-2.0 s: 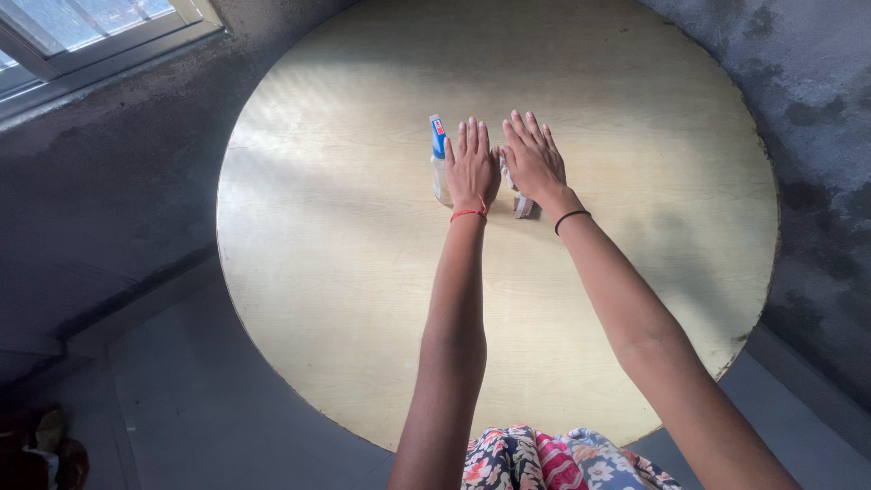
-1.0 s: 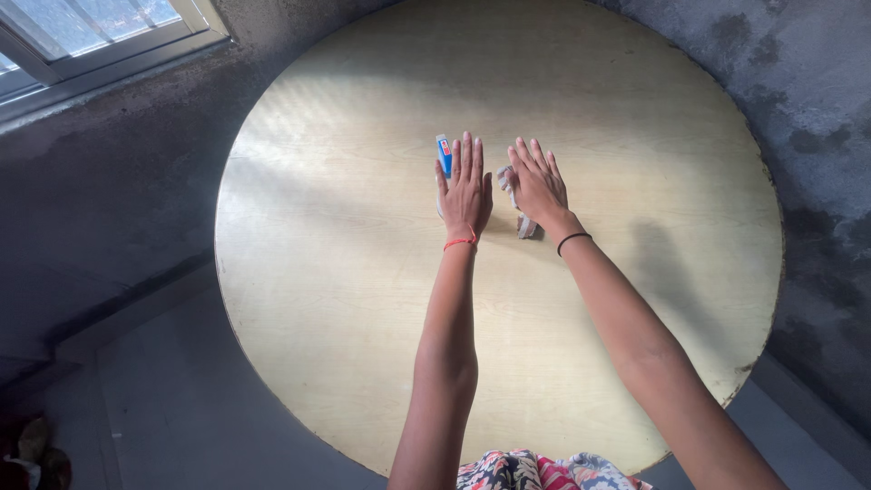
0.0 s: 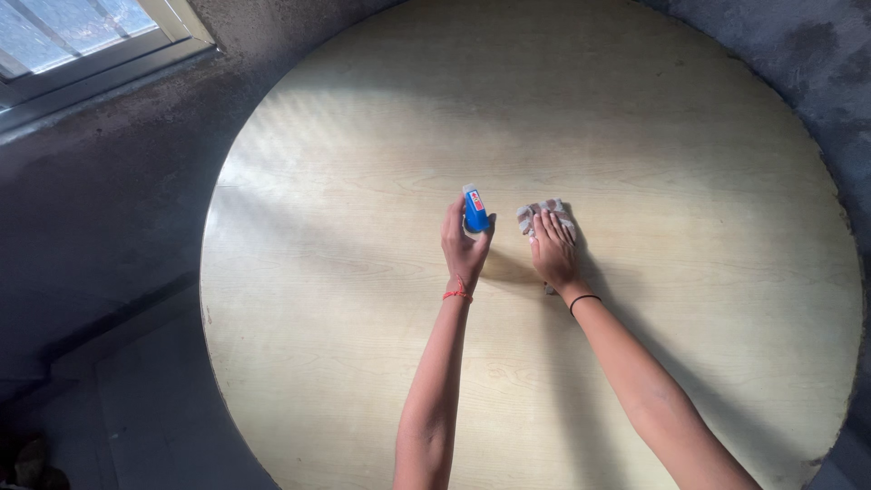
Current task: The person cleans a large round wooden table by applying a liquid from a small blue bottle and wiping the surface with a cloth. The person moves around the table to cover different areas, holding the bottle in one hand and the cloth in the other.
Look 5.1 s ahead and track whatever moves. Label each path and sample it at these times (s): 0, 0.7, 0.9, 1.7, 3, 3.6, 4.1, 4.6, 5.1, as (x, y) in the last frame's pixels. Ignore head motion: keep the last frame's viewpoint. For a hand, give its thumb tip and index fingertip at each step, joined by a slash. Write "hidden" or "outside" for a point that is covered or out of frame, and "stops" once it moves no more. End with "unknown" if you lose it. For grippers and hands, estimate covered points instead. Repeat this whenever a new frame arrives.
spray bottle with blue head: (474, 218) (483, 258) (491, 282) (495, 350) (501, 388) (501, 391) (503, 389) (506, 402) (515, 437)
brown and white checked cloth: (547, 227) (559, 305) (545, 310) (569, 345) (585, 353) (625, 346) (578, 384) (638, 413) (558, 371)
left hand: (494, 217)/(467, 193) (502, 253)/(489, 238) (509, 279)/(499, 264) (515, 355)/(509, 338) (523, 397)/(514, 378) (521, 402)/(516, 383) (522, 398)/(516, 379) (527, 410)/(516, 389) (537, 442)/(521, 423)
right hand: (533, 238)/(538, 215) (544, 314)/(550, 298) (524, 327)/(533, 302) (601, 346)/(580, 339) (620, 372)/(630, 349) (610, 367)/(625, 339) (552, 393)/(573, 368) (613, 426)/(630, 393) (527, 398)/(529, 363)

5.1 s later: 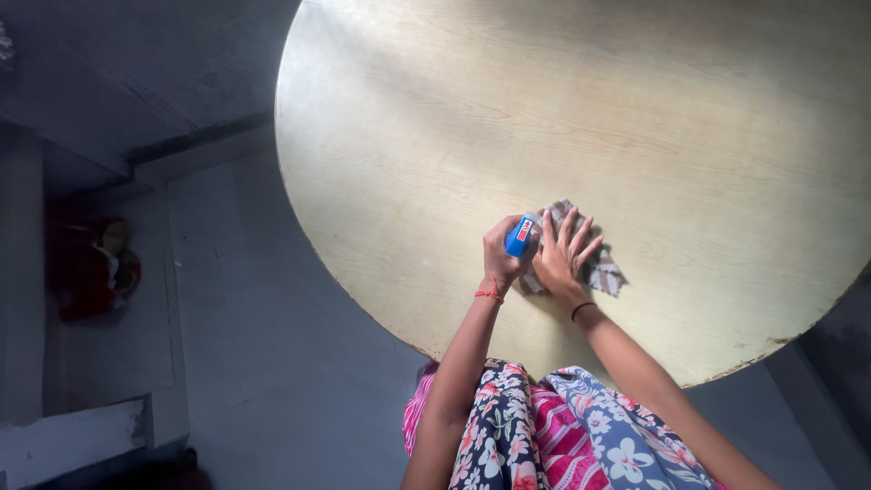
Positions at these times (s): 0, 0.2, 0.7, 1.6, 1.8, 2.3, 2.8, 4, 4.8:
spray bottle with blue head: (519, 241) (498, 249) (503, 260) (493, 302) (496, 318) (448, 301) (485, 330) (404, 282) (398, 281)
brown and white checked cloth: (569, 249) (588, 249) (596, 296) (620, 352) (609, 360) (589, 374) (593, 375) (534, 354) (621, 371)
left hand: (537, 234)/(528, 218) (516, 241)/(508, 228) (521, 259)/(508, 258) (511, 303)/(498, 299) (515, 323)/(505, 313) (469, 298)/(455, 300) (495, 338)/(487, 329) (414, 266)/(410, 266) (410, 265)/(407, 262)
right hand: (536, 241)/(546, 213) (557, 238)/(570, 211) (566, 283)/(583, 258) (599, 333)/(629, 317) (591, 344)/(622, 331) (574, 365)/(604, 352) (577, 363)/(608, 349) (493, 374)/(489, 344) (591, 369)/(609, 344)

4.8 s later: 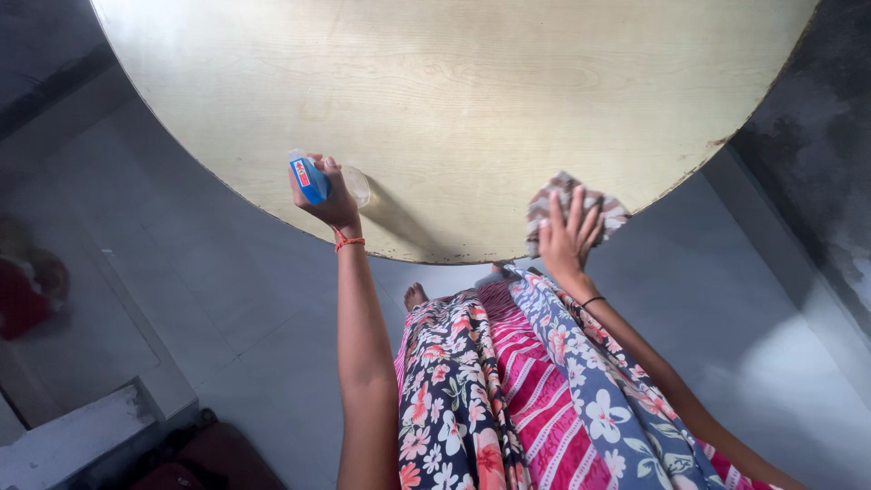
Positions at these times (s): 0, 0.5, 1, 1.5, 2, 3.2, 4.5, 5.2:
spray bottle with blue head: (317, 182) (317, 183) (321, 184) (286, 187) (284, 180) (275, 173) (219, 124) (290, 117)
brown and white checked cloth: (573, 214) (583, 154) (504, 208) (560, 197) (424, 194) (486, 168) (340, 119) (428, 153)
left hand: (324, 161)/(319, 158) (326, 162)/(322, 163) (328, 162)/(323, 165) (292, 167)/(286, 166) (297, 162)/(290, 164) (286, 155)/(276, 152) (228, 99)/(220, 98) (312, 100)/(298, 91)
right hand: (544, 220)/(557, 191) (549, 153)/(561, 122) (469, 227)/(476, 191) (530, 204)/(540, 173) (403, 214)/(393, 189) (454, 176)/(459, 144) (316, 140)/(310, 113) (394, 172)/(403, 143)

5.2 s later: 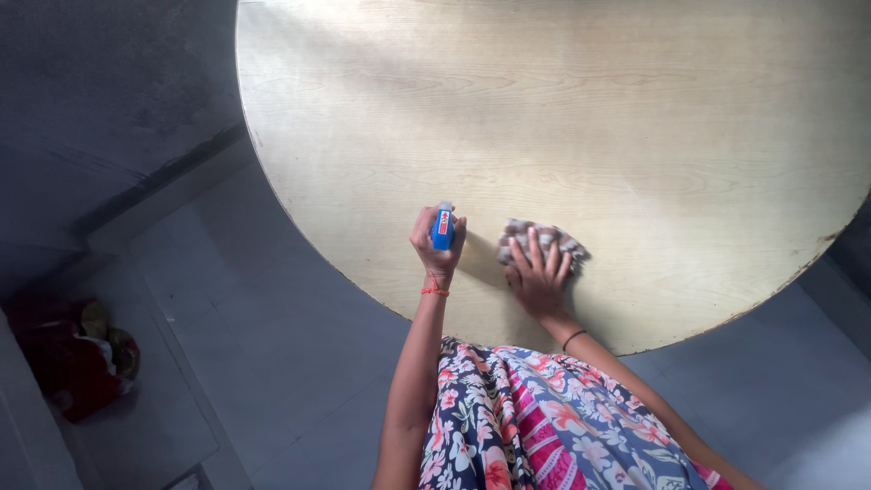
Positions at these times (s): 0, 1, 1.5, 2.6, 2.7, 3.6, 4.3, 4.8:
spray bottle with blue head: (442, 231) (444, 231) (445, 231) (483, 203) (482, 202) (550, 232) (574, 249) (522, 274)
brown and white checked cloth: (540, 250) (481, 197) (620, 151) (711, 217) (687, 249) (676, 287) (717, 238) (581, 263)
left hand: (464, 216)/(451, 209) (464, 216)/(452, 208) (464, 218)/(453, 208) (505, 196)/(495, 184) (505, 195)/(496, 182) (570, 226)/(557, 211) (596, 238)/(586, 227) (542, 263)/(531, 252)
right hand: (507, 268)/(515, 241) (458, 219)/(449, 196) (591, 159)/(601, 134) (676, 216)/(698, 196) (653, 247)/(672, 226) (639, 288)/(657, 267) (682, 245)/(699, 221) (550, 280)/(553, 254)

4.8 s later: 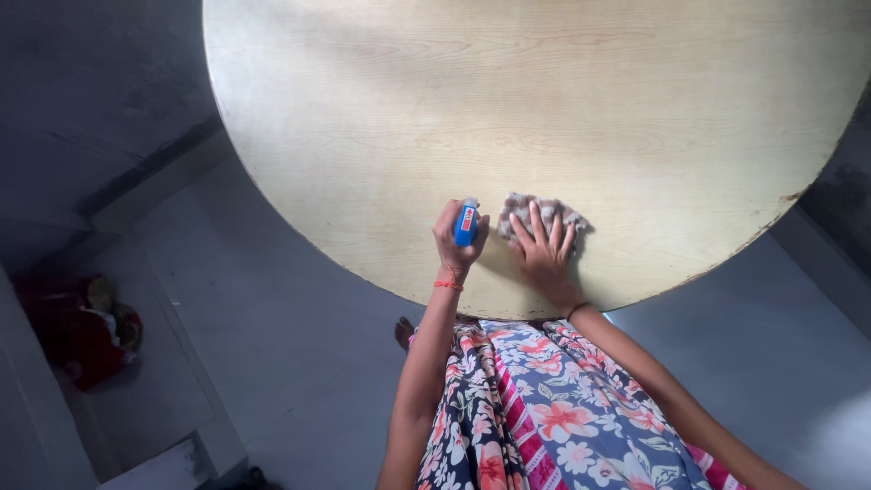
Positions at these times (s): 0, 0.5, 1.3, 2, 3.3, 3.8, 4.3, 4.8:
spray bottle with blue head: (465, 227) (320, 229) (272, 198) (260, 180) (253, 142) (258, 130) (257, 131) (286, 129)
brown and white checked cloth: (542, 226) (544, 233) (486, 214) (369, 197) (478, 103) (357, 177) (440, 168) (392, 162)
left hand: (486, 217)/(475, 206) (331, 212)/(322, 209) (286, 186)/(277, 182) (277, 168)/(267, 162) (271, 129)/(264, 126) (276, 123)/(267, 113) (275, 121)/(265, 109) (304, 122)/(295, 110)
right hand: (511, 244)/(514, 218) (516, 250)/(526, 224) (461, 231)/(469, 204) (355, 219)/(347, 197) (452, 116)/(464, 90) (341, 199)/(340, 174) (416, 187)/(425, 161) (370, 187)/(370, 158)

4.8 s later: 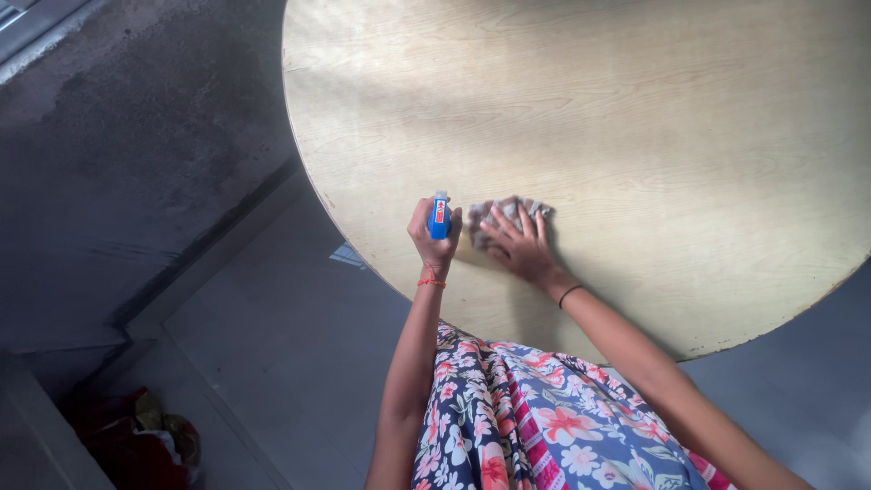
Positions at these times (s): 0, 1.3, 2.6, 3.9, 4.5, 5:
spray bottle with blue head: (440, 220) (504, 216) (571, 282) (670, 293) (692, 238) (702, 226)
brown and white checked cloth: (509, 225) (686, 238) (611, 310) (774, 232) (723, 239) (817, 173)
left hand: (458, 210)/(448, 200) (526, 208)/(516, 199) (593, 277)/(581, 262) (689, 280)/(679, 269) (713, 228)/(700, 212) (722, 210)/(706, 201)
right hand: (491, 253)/(484, 225) (656, 252)/(671, 227) (587, 331)/(588, 304) (747, 251)/(751, 225) (696, 262)/(696, 237) (787, 189)/(798, 161)

